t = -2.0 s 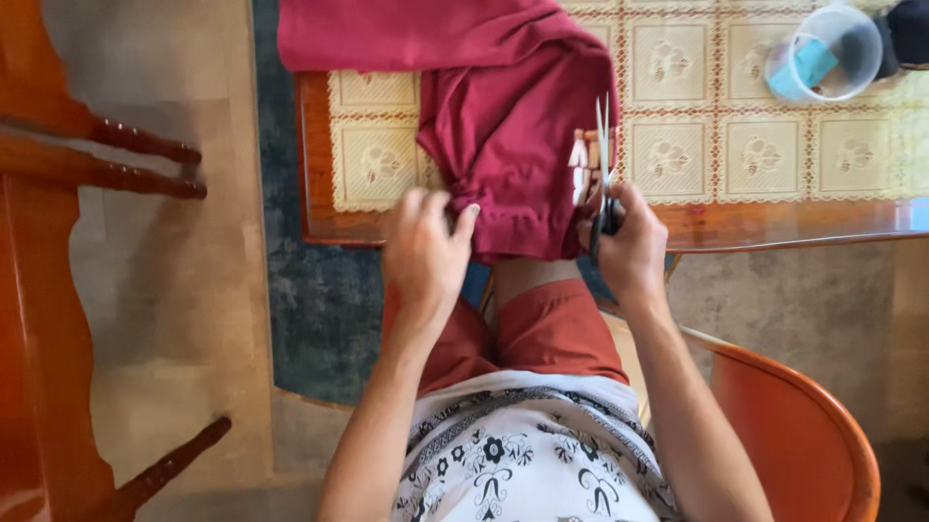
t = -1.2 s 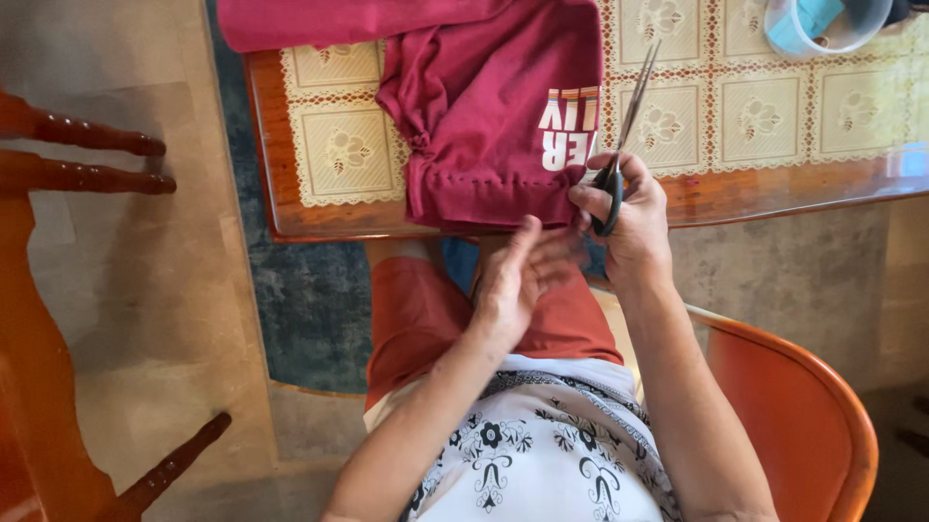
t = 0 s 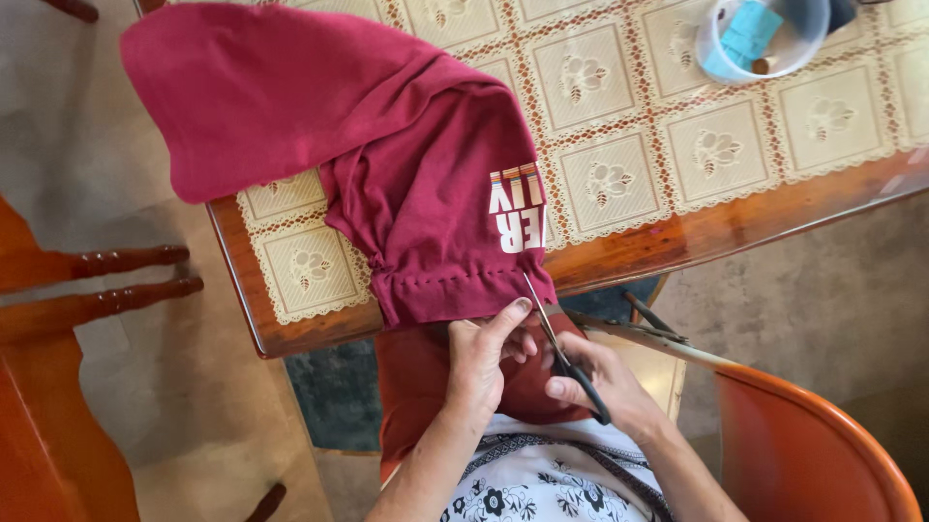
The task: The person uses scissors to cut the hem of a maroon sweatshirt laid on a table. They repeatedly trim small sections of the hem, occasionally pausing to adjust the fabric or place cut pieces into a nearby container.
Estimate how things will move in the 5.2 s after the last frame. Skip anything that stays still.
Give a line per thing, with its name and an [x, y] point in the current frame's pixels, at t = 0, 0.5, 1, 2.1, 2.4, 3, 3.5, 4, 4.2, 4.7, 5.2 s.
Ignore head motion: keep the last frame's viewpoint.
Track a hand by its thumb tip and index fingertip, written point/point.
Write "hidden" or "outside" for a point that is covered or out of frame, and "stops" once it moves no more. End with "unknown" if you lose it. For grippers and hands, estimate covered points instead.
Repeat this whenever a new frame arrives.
maroon sweatshirt: [399, 152] [398, 152] [402, 151] [398, 154] [400, 156] [403, 156] [394, 152] [385, 143] [384, 142] [380, 159] [390, 153]
black-handled scissors: [557, 352] [559, 345] [555, 343] [557, 347] [554, 346] [555, 342] [570, 328] [570, 308] [562, 315] [566, 327] [578, 321]
left hand: [520, 305]/[525, 308] [520, 307]/[524, 308] [523, 313]/[531, 317] [524, 314]/[524, 310] [524, 315]/[526, 313] [524, 313]/[525, 307] [531, 299]/[529, 294] [546, 279]/[547, 281] [543, 281]/[547, 285] [535, 276]/[542, 275] [536, 283]/[546, 283]
right hand: [550, 387]/[549, 372] [541, 382]/[560, 370] [534, 390]/[545, 340] [534, 382]/[570, 362] [528, 383]/[562, 354] [531, 375]/[561, 350] [545, 364]/[574, 334] [543, 346]/[575, 316] [535, 355]/[572, 328] [544, 366]/[584, 339] [556, 363]/[589, 327]

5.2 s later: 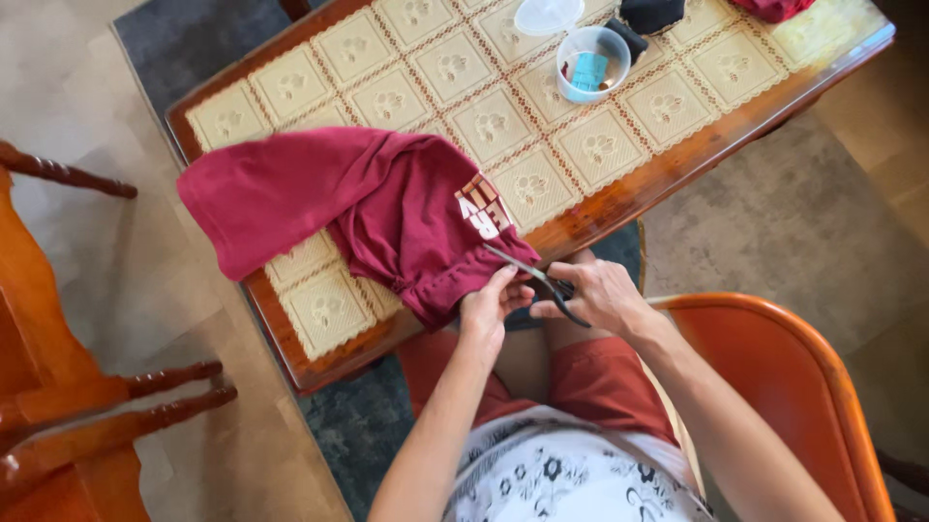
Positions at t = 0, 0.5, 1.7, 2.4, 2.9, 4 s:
maroon sweatshirt: [374, 200] [373, 193] [396, 188] stops
black-handled scissors: [540, 277] [535, 294] [530, 292] [532, 292] [531, 294] [531, 259]
left hand: [508, 268]/[516, 268] [512, 263]/[516, 276] [518, 273]/[512, 273] [515, 276]/[515, 289] [516, 278]/[517, 291] [511, 248]/[513, 256]
right hand: [533, 312]/[552, 282] [511, 317]/[532, 303] [515, 303]/[533, 303] [517, 304]/[529, 303] [515, 307]/[530, 305] [511, 274]/[532, 271]

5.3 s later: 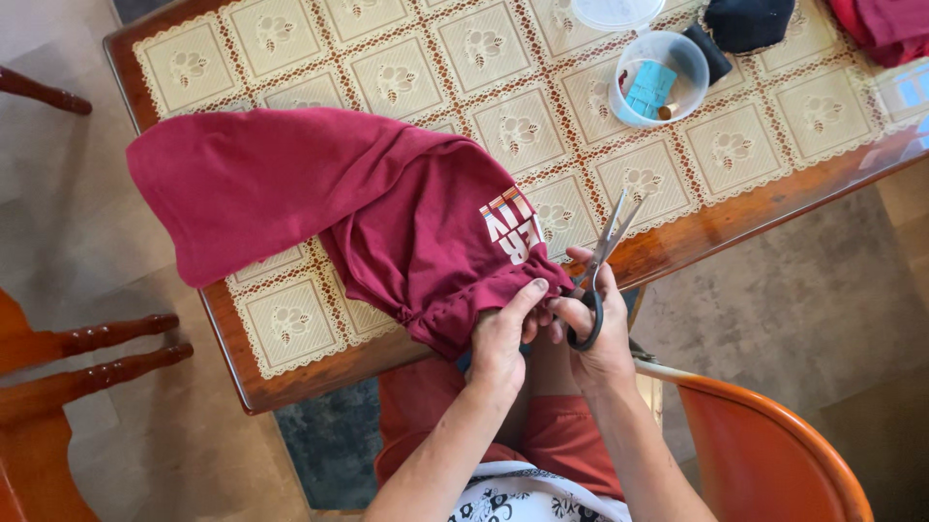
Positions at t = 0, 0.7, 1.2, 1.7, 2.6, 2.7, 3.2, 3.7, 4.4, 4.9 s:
maroon sweatshirt: [370, 200] [373, 198] [373, 199] [370, 198] [373, 208] [380, 202] [380, 193] [382, 201] [382, 207] [393, 209]
black-handled scissors: [595, 265] [599, 270] [601, 266] [601, 260] [715, 98] [719, 82] [685, 202] [601, 287] [595, 405] [566, 386]
left hand: [537, 286]/[537, 297] [539, 281]/[538, 292] [534, 276]/[538, 282] [538, 275]/[539, 287] [553, 270]/[563, 283] [553, 268]/[562, 284] [522, 267]/[541, 270] [504, 323]/[508, 323] [521, 334]/[522, 334] [524, 340]/[520, 334]
right hand: [554, 302]/[572, 252] [557, 303]/[582, 246] [558, 291]/[584, 246] [553, 289]/[580, 241] [673, 120]/[699, 71] [672, 103]/[701, 59] [637, 217]/[660, 186] [564, 305]/[575, 270] [580, 436]/[567, 400] [559, 419]/[560, 404]

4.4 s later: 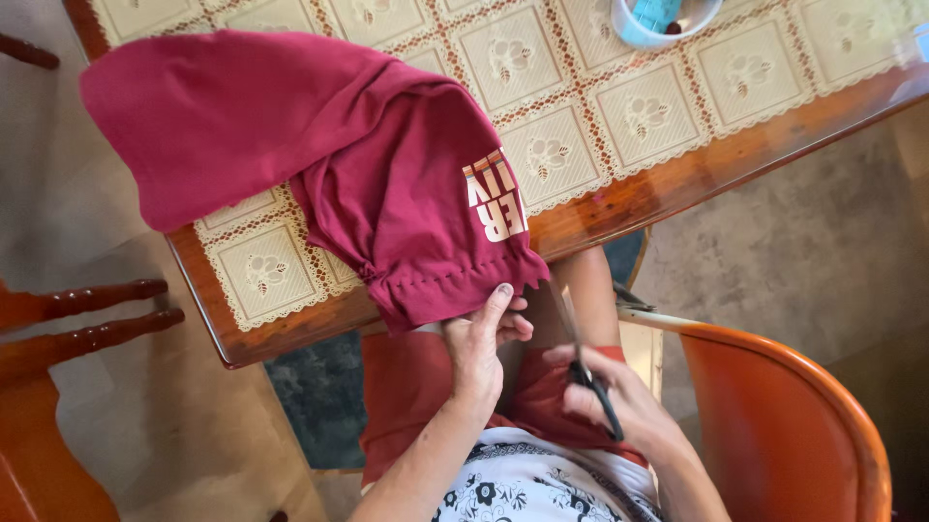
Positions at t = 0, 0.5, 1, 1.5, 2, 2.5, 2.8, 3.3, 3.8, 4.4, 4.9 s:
maroon sweatshirt: [356, 149] [369, 154] [367, 160] [369, 162] [368, 162] [368, 162] [371, 164] [362, 165] [368, 156] [371, 153] [380, 154]
black-handled scissors: [581, 365] [551, 346] [547, 332] [549, 331] [547, 330] [546, 324] [547, 324] [539, 320] [548, 316] [543, 326] [542, 318]
right hand: [564, 396]/[552, 362] [542, 379]/[545, 366] [537, 362]/[541, 351] [531, 356]/[549, 353] [525, 358]/[545, 350] [523, 349]/[532, 334] [521, 348]/[539, 339] [515, 347]/[523, 317] [530, 343]/[551, 342] [510, 350]/[530, 328] [512, 333]/[527, 323]

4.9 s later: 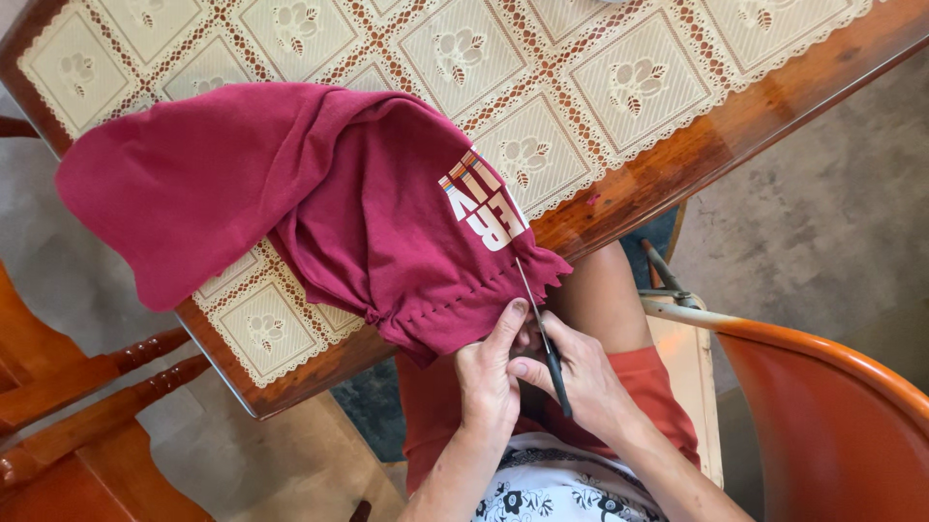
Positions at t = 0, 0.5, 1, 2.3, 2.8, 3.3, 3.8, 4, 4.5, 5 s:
maroon sweatshirt: [331, 188] [324, 194] [324, 190] [299, 193] [303, 193] [309, 178] [317, 190] [299, 180] [294, 188] [291, 183]
black-handled scissors: [544, 336] [544, 330] [547, 330] [534, 328] [531, 326] [532, 330] [525, 292] [526, 292] [599, 262] [580, 223]
left hand: [516, 308]/[517, 314] [517, 308]/[517, 313] [522, 315]/[516, 314] [513, 300]/[514, 298] [507, 293]/[500, 283] [510, 290]/[510, 281] [504, 246]/[523, 255] [503, 247]/[524, 255] [493, 258]/[502, 257] [495, 259]/[491, 256]
right hand: [510, 364]/[531, 340] [514, 360]/[529, 342] [511, 364]/[539, 333] [518, 364]/[527, 361] [518, 346]/[520, 355] [513, 348]/[516, 353] [504, 305]/[513, 316] [505, 308]/[512, 318] [535, 294]/[566, 259] [515, 270]/[554, 195]

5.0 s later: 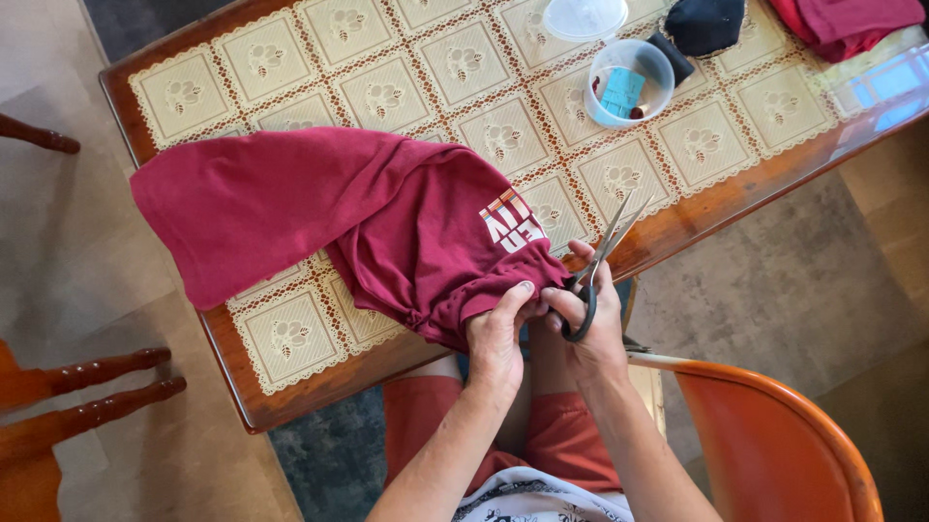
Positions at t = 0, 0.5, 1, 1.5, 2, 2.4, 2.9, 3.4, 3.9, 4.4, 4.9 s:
maroon sweatshirt: [377, 207] [379, 207] [377, 202] [384, 209] [395, 226] [382, 216] [388, 212] [399, 215] [409, 205] [398, 202] [401, 200]
black-handled scissors: [595, 262] [589, 268] [595, 275] [645, 231] [695, 81] [671, 172] [621, 268] [497, 199] [553, 248] [522, 279] [555, 282]
small maroon fabric scrap: hidden hidden hidden [596, 246] [637, 108] stops
left hand: [525, 288]/[522, 286] [530, 280]/[524, 275] [516, 258]/[517, 263] [533, 264]/[535, 258] [553, 247]/[560, 251] [532, 255]/[543, 264] [537, 302]/[535, 305] [419, 274]/[412, 260] [440, 264]/[420, 236] [438, 319]/[420, 324] [433, 327]/[413, 326]
right hand: [545, 293]/[573, 245] [544, 298]/[578, 238] [549, 311]/[562, 257] [600, 246]/[621, 206] [659, 113]/[677, 63] [625, 186]/[642, 150] [577, 293]/[586, 259] [488, 194]/[489, 162] [524, 236]/[543, 210] [507, 306]/[531, 281] [533, 298]/[542, 269]

